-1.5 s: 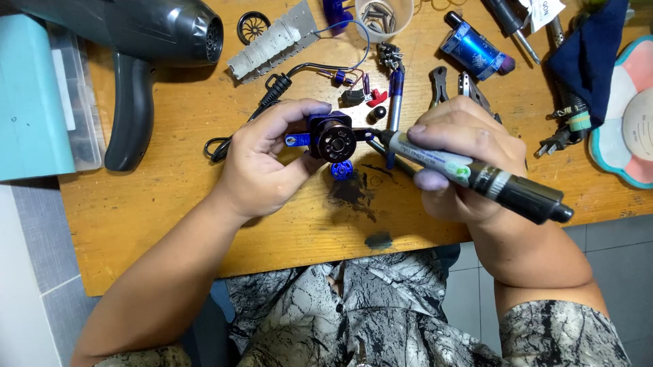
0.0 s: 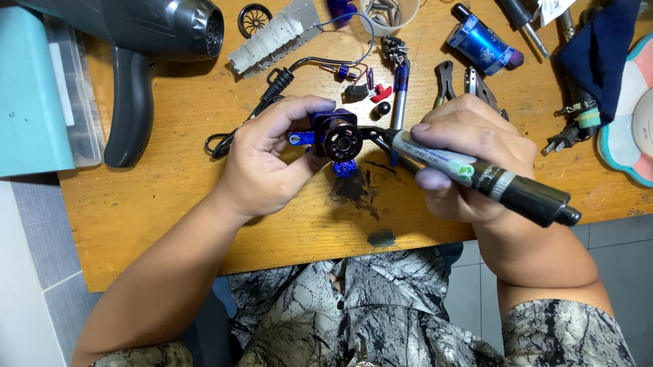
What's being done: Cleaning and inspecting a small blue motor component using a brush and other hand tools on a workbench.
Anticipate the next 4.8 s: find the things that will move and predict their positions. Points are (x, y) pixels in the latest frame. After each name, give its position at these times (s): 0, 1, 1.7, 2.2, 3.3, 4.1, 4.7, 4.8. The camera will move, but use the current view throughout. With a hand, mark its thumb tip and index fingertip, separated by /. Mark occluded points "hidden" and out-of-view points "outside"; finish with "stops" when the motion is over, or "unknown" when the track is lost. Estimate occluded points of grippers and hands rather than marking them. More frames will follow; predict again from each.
black permanent marker: (475, 174) (493, 172) (475, 179) (491, 174) (478, 180) (474, 183) (476, 179) (481, 180)
right hand: (425, 176)/(417, 133) (440, 171)/(431, 132) (422, 180)/(417, 139) (437, 173)/(431, 134) (429, 182)/(421, 145) (427, 185)/(416, 143) (426, 181)/(421, 136) (432, 185)/(428, 144)

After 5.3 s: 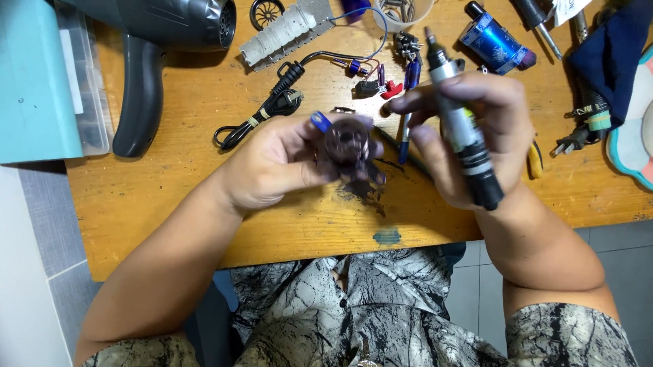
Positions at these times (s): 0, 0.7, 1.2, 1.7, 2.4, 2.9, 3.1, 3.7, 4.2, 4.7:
dark purple motor housing with two side tabs: (347, 146) (361, 172) (375, 136) (358, 127) (344, 135) (347, 143) stops
black permanent marker: (462, 124) (433, 146) (444, 132) (432, 139) (490, 176) (479, 180) (487, 182) (480, 179) (486, 176) (480, 177)
left hand: (336, 174)/(366, 136) (342, 195)/(368, 163) (336, 147)/(351, 121) (359, 168)/(344, 95) (344, 162)/(345, 101) (346, 167)/(350, 110) stops
right hand: (423, 130)/(451, 93) (387, 191)/(410, 118) (388, 167)/(440, 101) (383, 153)/(430, 114) (440, 179)/(438, 136) (427, 183)/(425, 139) (430, 185)/(429, 144) (427, 188)/(422, 146) stops

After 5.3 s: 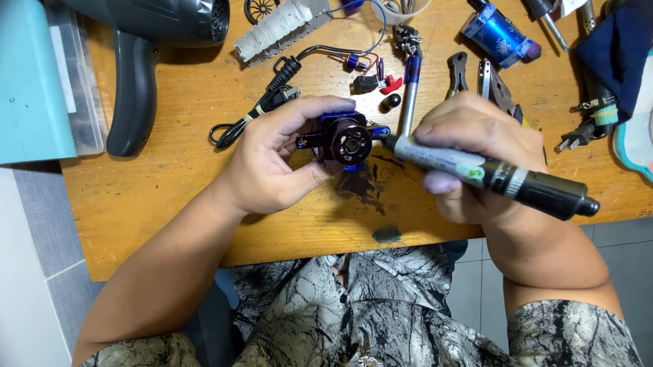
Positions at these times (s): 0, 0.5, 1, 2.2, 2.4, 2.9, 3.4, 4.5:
black permanent marker: (485, 173) (492, 172) (496, 168) (500, 169) (506, 172) (495, 171) (502, 165) (503, 172)
right hand: (429, 181)/(423, 144) (436, 177)/(428, 136) (442, 170)/(435, 130) (446, 173)/(438, 135) (448, 178)/(438, 142) (438, 178)/(430, 148) (449, 169)/(437, 131) (444, 167)/(444, 133)

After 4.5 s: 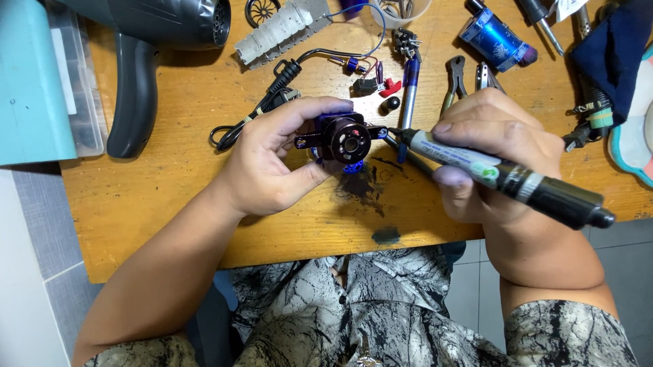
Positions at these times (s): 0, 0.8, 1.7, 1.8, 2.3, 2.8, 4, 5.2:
dark purple motor housing with two side tabs: (346, 139) (346, 139) (346, 141) (344, 140) (343, 139) (343, 138) (333, 106) (319, 97)
black permanent marker: (500, 175) (487, 180) (494, 181) (498, 183) (486, 187) (484, 188) (511, 164) (430, 81)
left hand: (342, 164)/(344, 106) (342, 165)/(342, 104) (343, 163)/(343, 107) (342, 164)/(343, 106) (342, 164)/(341, 105) (341, 163)/(340, 103) (338, 145)/(335, 93) (324, 122)/(306, 82)
right hand: (442, 170)/(442, 137) (434, 176)/(434, 139) (439, 174)/(437, 142) (444, 181)/(441, 146) (430, 188)/(431, 153) (433, 189)/(429, 148) (471, 164)/(480, 118) (411, 107)/(408, 72)

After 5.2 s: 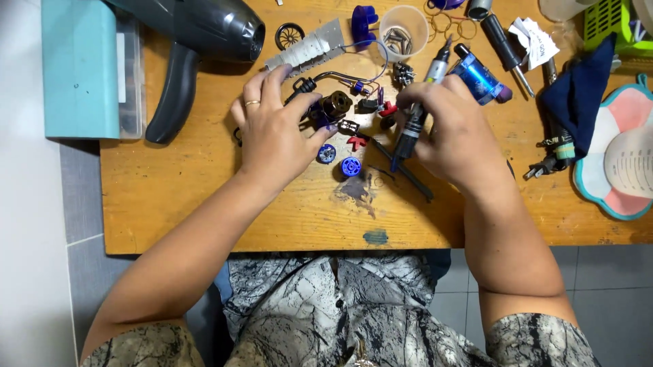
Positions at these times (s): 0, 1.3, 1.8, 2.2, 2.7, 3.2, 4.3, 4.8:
black permanent marker: (421, 106) (408, 152) (428, 198) (418, 189) (458, 178) (424, 99) (426, 117) (426, 117)
black marker cap: (389, 121) (361, 163) (338, 145) (350, 168) (371, 176) hidden (427, 97) (427, 97)
left hand: (331, 133)/(319, 97) (356, 177)/(367, 162) (332, 146)/(345, 138) (344, 165)/(351, 182) (378, 180)/(382, 190) outside (336, 209)/(345, 175) (351, 184)/(354, 157)
right hand: (405, 126)/(404, 97) (370, 180)/(381, 160) (397, 206)/(385, 167) (384, 202)/(369, 170) (433, 190)/(404, 170) (406, 85)/(404, 66) (528, 83)/(525, 76) unknown

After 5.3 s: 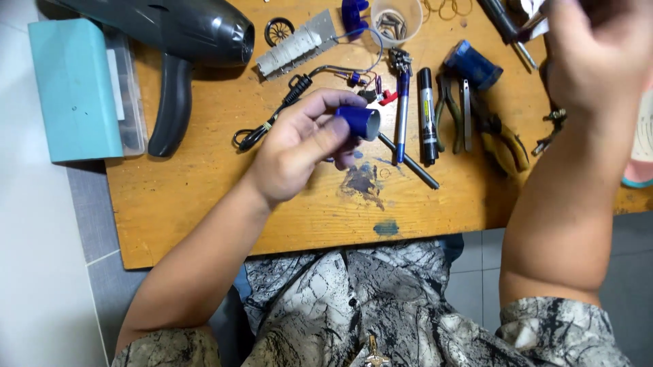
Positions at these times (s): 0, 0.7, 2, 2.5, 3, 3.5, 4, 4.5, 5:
small blue cylindrical motor can: (358, 122) (339, 118) (347, 124) (354, 135) (343, 126) (353, 125) (347, 116) (343, 111) (346, 111)
black-handled brush: hidden (397, 136) (415, 129) (424, 130) (413, 128) (424, 130) (416, 131) (406, 131) (417, 114)
left hand: (345, 129)/(361, 108) (327, 111)/(349, 106) (344, 132)/(349, 104) (347, 148)/(354, 114) (340, 141)/(350, 108) (342, 138)/(347, 100) (338, 133)/(336, 90) (335, 129)/(335, 91) (340, 133)/(340, 95)

